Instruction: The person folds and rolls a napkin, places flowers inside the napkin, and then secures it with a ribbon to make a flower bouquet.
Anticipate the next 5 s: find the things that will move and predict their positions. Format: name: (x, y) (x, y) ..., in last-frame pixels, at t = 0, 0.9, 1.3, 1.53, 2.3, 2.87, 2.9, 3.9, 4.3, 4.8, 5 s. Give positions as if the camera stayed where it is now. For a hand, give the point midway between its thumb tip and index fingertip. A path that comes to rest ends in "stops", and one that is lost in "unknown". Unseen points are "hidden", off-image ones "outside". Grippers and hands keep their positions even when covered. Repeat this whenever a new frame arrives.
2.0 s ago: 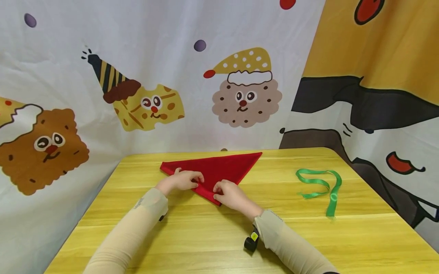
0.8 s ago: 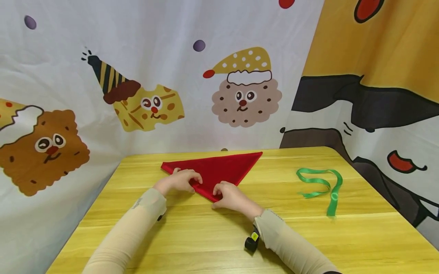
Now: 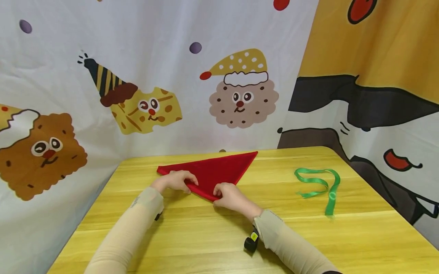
left hand: (194, 190) (193, 183) (195, 182) (195, 181) (193, 182) (193, 185) (193, 185) (191, 186) (191, 182) stops
right hand: (215, 201) (216, 192) (217, 193) (217, 192) (218, 194) (215, 198) (215, 198) (218, 197) (218, 193) stops

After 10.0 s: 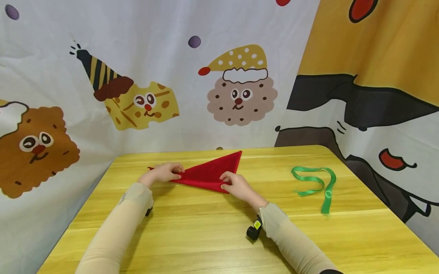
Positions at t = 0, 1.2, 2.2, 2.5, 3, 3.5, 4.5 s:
right hand: (222, 184) (223, 188) (225, 182) (226, 181) (229, 179) (231, 180) (224, 185)

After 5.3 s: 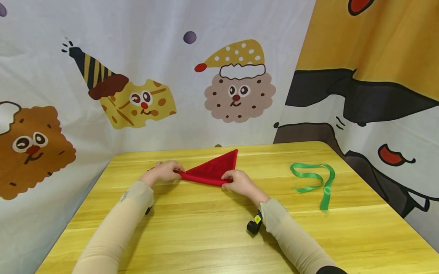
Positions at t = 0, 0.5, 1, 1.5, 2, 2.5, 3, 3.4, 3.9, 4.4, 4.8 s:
left hand: (183, 176) (184, 169) (185, 169) (189, 175) (189, 176) (190, 171) (190, 171) (190, 169) (188, 174) (188, 172) (190, 168)
right hand: (222, 184) (224, 178) (225, 182) (226, 184) (226, 184) (226, 179) stops

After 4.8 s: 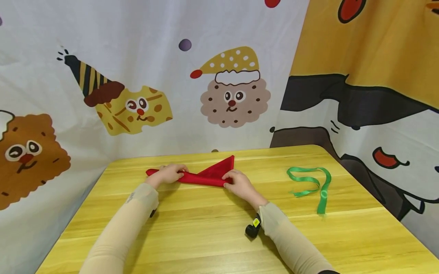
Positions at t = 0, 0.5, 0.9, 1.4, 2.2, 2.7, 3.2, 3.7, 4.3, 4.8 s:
left hand: (187, 174) (186, 175) (185, 182) (183, 185) (185, 180) (185, 178) (181, 183) (179, 180) (178, 180) (179, 184)

